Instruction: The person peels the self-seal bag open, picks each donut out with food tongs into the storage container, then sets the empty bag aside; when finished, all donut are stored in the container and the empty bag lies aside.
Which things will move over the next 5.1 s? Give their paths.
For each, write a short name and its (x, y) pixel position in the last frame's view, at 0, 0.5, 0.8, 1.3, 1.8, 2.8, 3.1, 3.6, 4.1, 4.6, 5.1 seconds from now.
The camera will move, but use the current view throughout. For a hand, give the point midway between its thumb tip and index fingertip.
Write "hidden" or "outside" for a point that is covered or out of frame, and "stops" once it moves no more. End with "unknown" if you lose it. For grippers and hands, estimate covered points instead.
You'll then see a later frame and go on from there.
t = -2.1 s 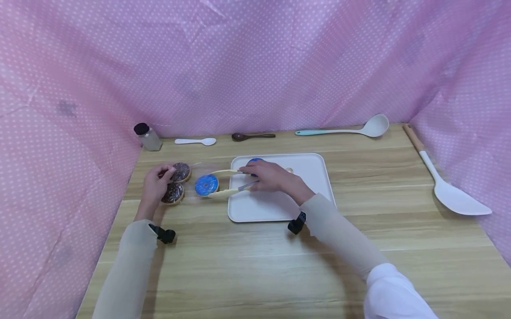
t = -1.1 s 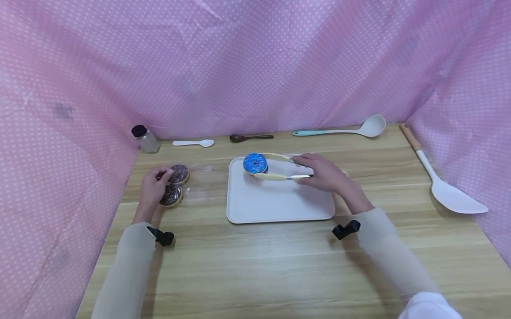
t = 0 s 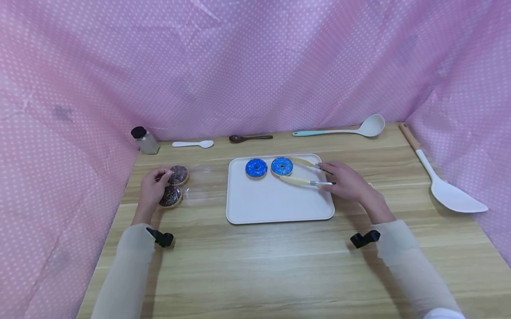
cream-tipped food tongs: (311, 174) (300, 171) (281, 177) (250, 178) (235, 180) (209, 178) (205, 179) (204, 179) (208, 178) (214, 176) (222, 178)
chocolate sprinkled donut: (178, 175) (178, 175) (178, 175) (178, 175) (178, 175) (178, 175) (178, 175) (179, 174) (181, 173) (186, 172) (194, 173)
right hand: (319, 176) (305, 175) (286, 178) (254, 180) (239, 182) (213, 179) (210, 180) (209, 182) (213, 180) (219, 179) (227, 180)

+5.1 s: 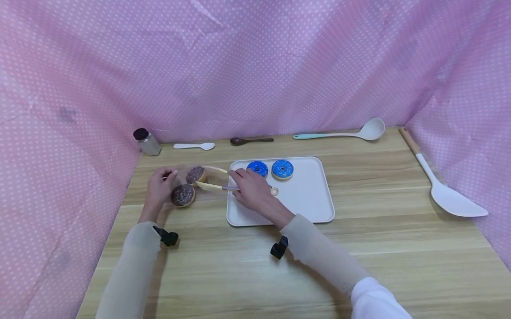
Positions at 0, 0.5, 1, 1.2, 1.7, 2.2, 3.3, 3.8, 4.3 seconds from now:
cream-tipped food tongs: (224, 180) (229, 182) (237, 183) (244, 184) (272, 188) (287, 197) (281, 192) (257, 181) (243, 181)
chocolate sprinkled donut: (196, 175) (202, 175) (207, 176) (211, 176) (234, 178) (249, 189) (250, 203) stops
right hand: (228, 182) (236, 185) (243, 187) (250, 187) (277, 190) (293, 200) (287, 195) (261, 183) (249, 183)

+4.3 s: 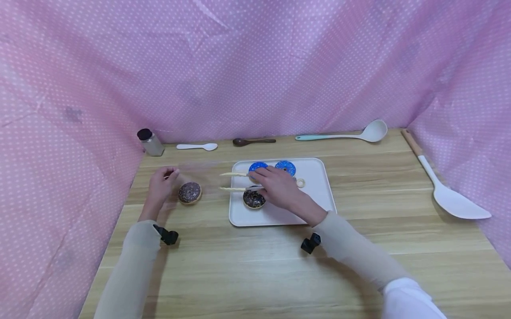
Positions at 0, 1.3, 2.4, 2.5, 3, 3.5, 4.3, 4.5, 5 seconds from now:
cream-tipped food tongs: (246, 182) (226, 183) (218, 187) (217, 188) (216, 190) (220, 187) (248, 182) (258, 179) (289, 178)
chocolate sprinkled donut: (190, 192) (190, 192) (190, 192) (190, 192) (184, 193) (187, 190) (214, 181) (222, 177) (251, 171)
right hand: (251, 184) (230, 184) (222, 188) (221, 189) (219, 191) (224, 190) (252, 183) (262, 181) (295, 179)

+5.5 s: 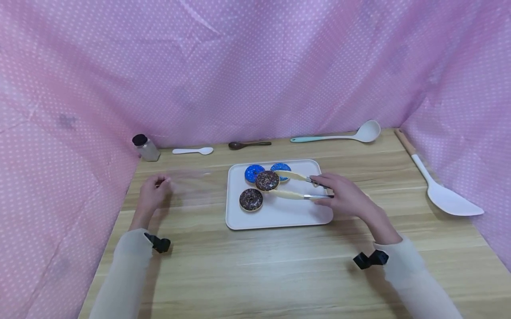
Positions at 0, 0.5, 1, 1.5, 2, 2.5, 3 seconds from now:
cream-tipped food tongs: (304, 188) (315, 196) (316, 200) (337, 182) (356, 175) (364, 176) (367, 176)
chocolate sprinkled donut: (267, 181) (277, 190) stops
left hand: (163, 179) (161, 181) (163, 181) (166, 182) (169, 185) stops
right hand: (312, 190) (321, 199) (322, 202) (341, 186) (362, 176) (367, 182) (370, 182)

